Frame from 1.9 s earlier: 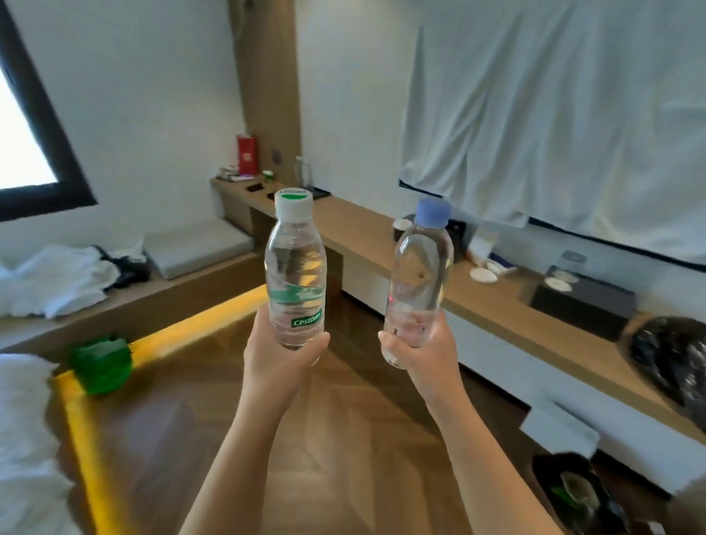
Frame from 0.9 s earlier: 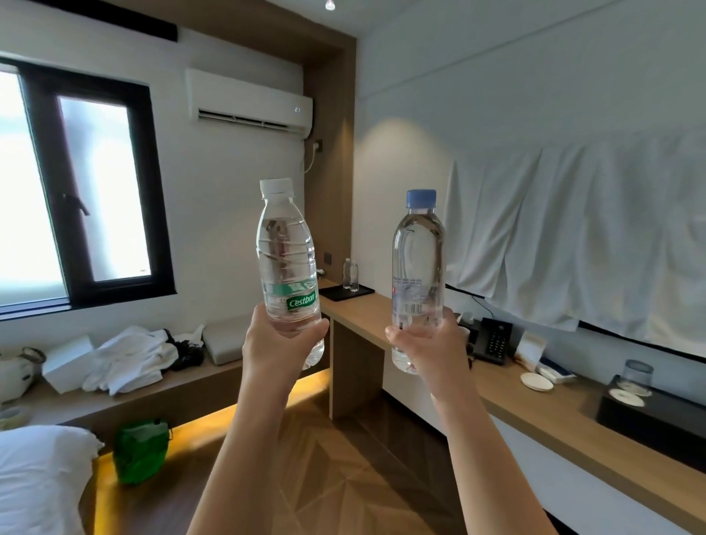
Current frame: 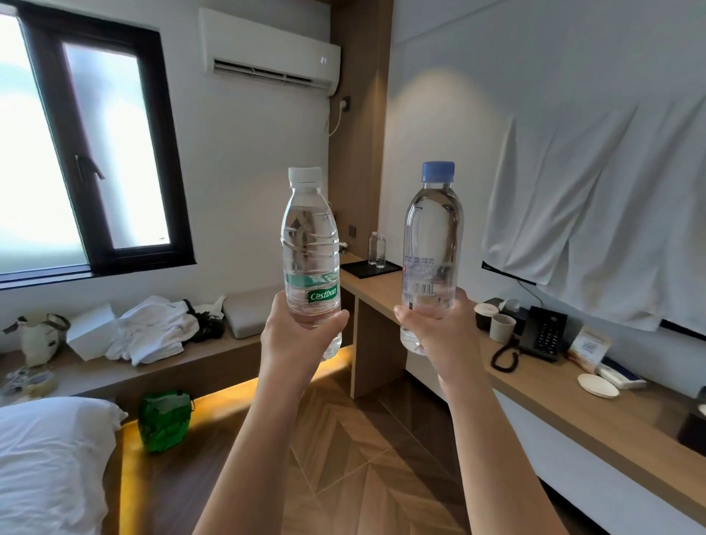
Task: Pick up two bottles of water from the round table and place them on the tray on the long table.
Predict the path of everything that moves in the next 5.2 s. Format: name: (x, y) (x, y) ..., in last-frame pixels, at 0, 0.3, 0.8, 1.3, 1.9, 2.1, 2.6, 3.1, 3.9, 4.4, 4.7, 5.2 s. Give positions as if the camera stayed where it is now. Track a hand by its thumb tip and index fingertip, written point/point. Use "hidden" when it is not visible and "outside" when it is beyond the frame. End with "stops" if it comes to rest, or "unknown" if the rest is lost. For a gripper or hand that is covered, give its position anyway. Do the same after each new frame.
clear water bottle with green label: (311, 259) (330, 231) (329, 226) (317, 207) (317, 210) (323, 211) (335, 203) (337, 207) (354, 231) (363, 245) (362, 251) (363, 256)
clear water bottle with blue cap: (431, 256) (414, 231) (406, 228) (377, 212) (366, 215) (366, 215) (373, 209) (368, 209) (374, 227) (380, 240) (378, 246) (384, 253)
left hand: (346, 315)/(314, 292) (357, 270)/(331, 256) (353, 252)/(333, 243) (332, 225)/(319, 217) (328, 224)/(319, 218) (333, 222)/(324, 218) (342, 211)/(335, 210) (342, 214)/(337, 212) (354, 239)/(353, 235) (361, 253)/(362, 248) (360, 260)/(362, 252) (362, 263)/(365, 258)
right hand: (395, 308)/(429, 282) (389, 268)/(414, 251) (387, 255)/(407, 242) (358, 231)/(376, 224) (351, 231)/(364, 226) (353, 229)/(365, 224) (361, 221)/(375, 218) (356, 220)/(367, 217) (367, 238)/(374, 233) (374, 251)/(382, 248) (373, 259)/(381, 254) (378, 264)/(389, 262)

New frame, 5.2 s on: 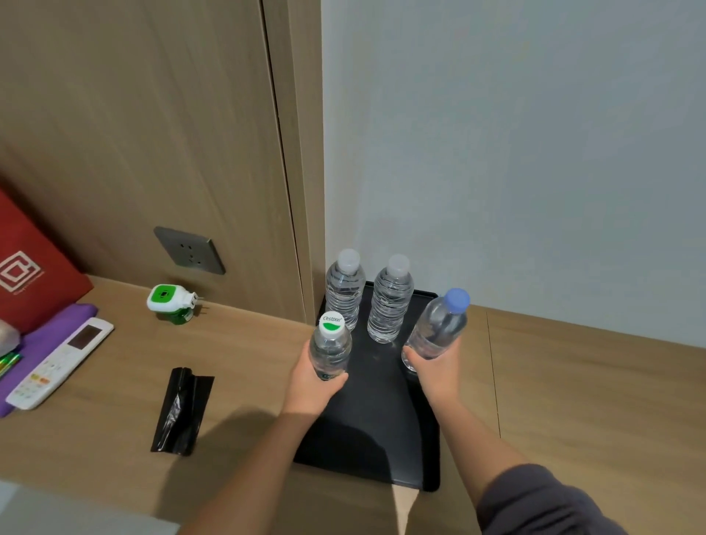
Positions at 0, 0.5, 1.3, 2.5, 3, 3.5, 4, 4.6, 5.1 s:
left hand: (348, 378)/(329, 340) (345, 373)/(325, 332) (354, 439)/(309, 367) unknown
right hand: (404, 350)/(434, 325) (405, 348)/(437, 321) (421, 459)/(455, 397) unknown

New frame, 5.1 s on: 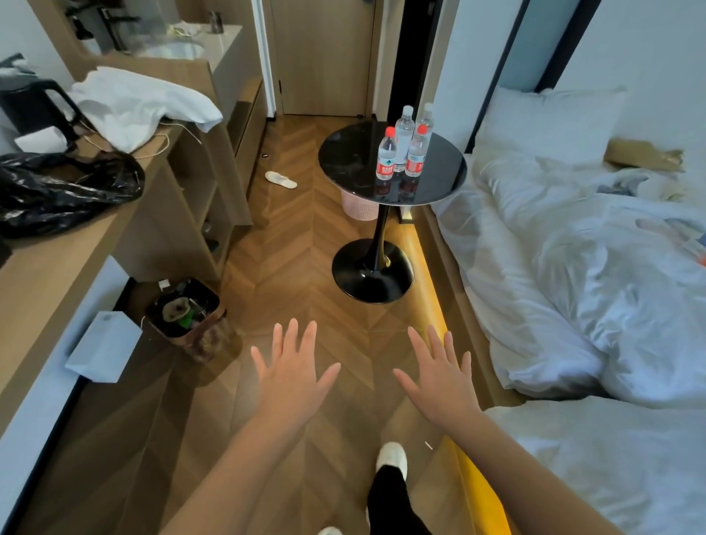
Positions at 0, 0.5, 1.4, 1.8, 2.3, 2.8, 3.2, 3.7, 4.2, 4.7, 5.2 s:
white-capped bottle with white and red label: (403, 138) (403, 138) (403, 138) (403, 138) (404, 136) (387, 112) (372, 128) (384, 159) (383, 161) (375, 179) (372, 188)
white-capped bottle with white and red label: (426, 122) (426, 122) (426, 122) (426, 122) (421, 124) (422, 115) (435, 128) (423, 146) (416, 144) (414, 155) (410, 170)
left hand: (338, 356)/(310, 316) (381, 245)/(356, 222) (387, 142)/(372, 126) (406, 116)/(394, 98) (412, 112)/(403, 110) (390, 90)/(384, 89) (378, 103)/(371, 102) (389, 136)/(382, 134) (391, 143)/(382, 137) (393, 172)/(369, 159) (391, 182)/(373, 176)
right hand: (394, 363)/(411, 324) (417, 249)/(424, 220) (417, 149)/(425, 130) (422, 116)/(431, 101) (422, 116)/(418, 110) (422, 105)/(423, 100) (434, 112)/(435, 110) (419, 129)/(421, 128) (410, 135)/(417, 132) (406, 163)/(412, 145) (403, 180)/(406, 171)

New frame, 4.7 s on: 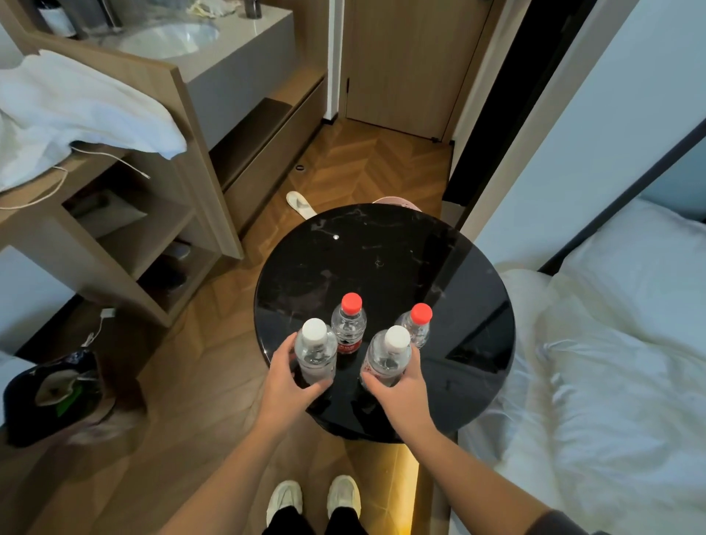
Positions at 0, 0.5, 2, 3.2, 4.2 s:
left hand: (333, 381)/(302, 334) (337, 379)/(314, 350) unknown
right hand: (362, 376)/(393, 335) (361, 384)/(381, 355) unknown

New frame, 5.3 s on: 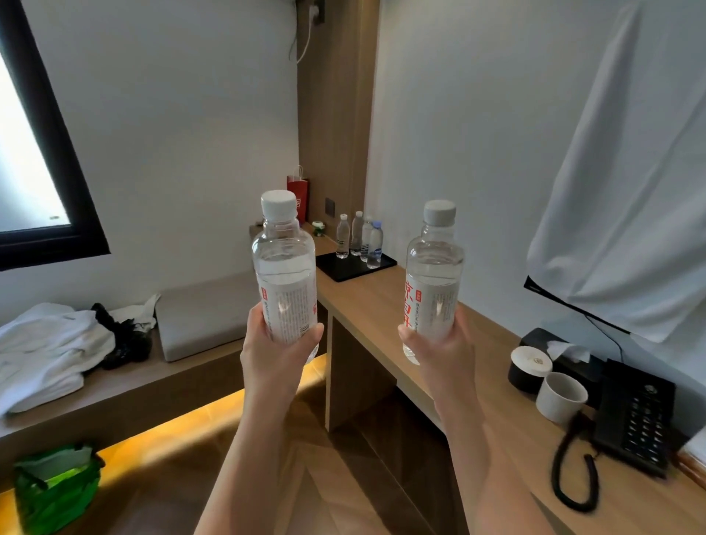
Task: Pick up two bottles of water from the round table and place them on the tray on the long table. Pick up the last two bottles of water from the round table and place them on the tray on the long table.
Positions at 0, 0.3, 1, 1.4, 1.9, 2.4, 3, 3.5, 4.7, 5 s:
white-capped bottle with white and red label: (287, 276) (273, 215) (286, 214) (305, 191) (325, 199) (337, 221) (339, 237) (351, 236) stops
white-capped bottle with white and red label: (432, 282) (374, 232) (342, 218) (348, 193) (356, 204) (354, 222) (356, 246) (363, 243) stops
left hand: (319, 324)/(277, 296) (297, 259)/(268, 233) (302, 246)/(283, 229) (317, 215)/(302, 204) (332, 221)/(323, 210) (339, 241)/(338, 236) (340, 257)/(342, 251) (350, 256)/(352, 251) (345, 262)/(352, 250) (339, 283)/(356, 273)
right hand: (401, 327)/(436, 296) (352, 267)/(382, 248) (331, 244)/(351, 231) (338, 216)/(355, 206) (347, 225)/(361, 218) (346, 242)/(359, 235) (347, 262)/(362, 260) (354, 260)/(368, 258) (347, 270)/(367, 265) (343, 297)/(366, 297)

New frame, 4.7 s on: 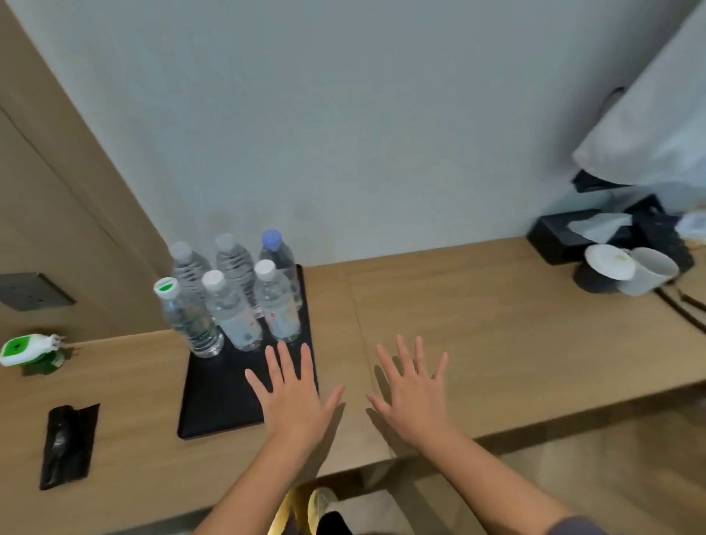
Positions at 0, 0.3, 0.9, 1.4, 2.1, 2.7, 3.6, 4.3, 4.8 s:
left hand: (340, 380)/(300, 339) (479, 447)/(436, 386) outside outside outside outside outside outside outside
right hand: (365, 387)/(379, 338) (506, 453)/(532, 405) outside outside outside outside outside outside outside

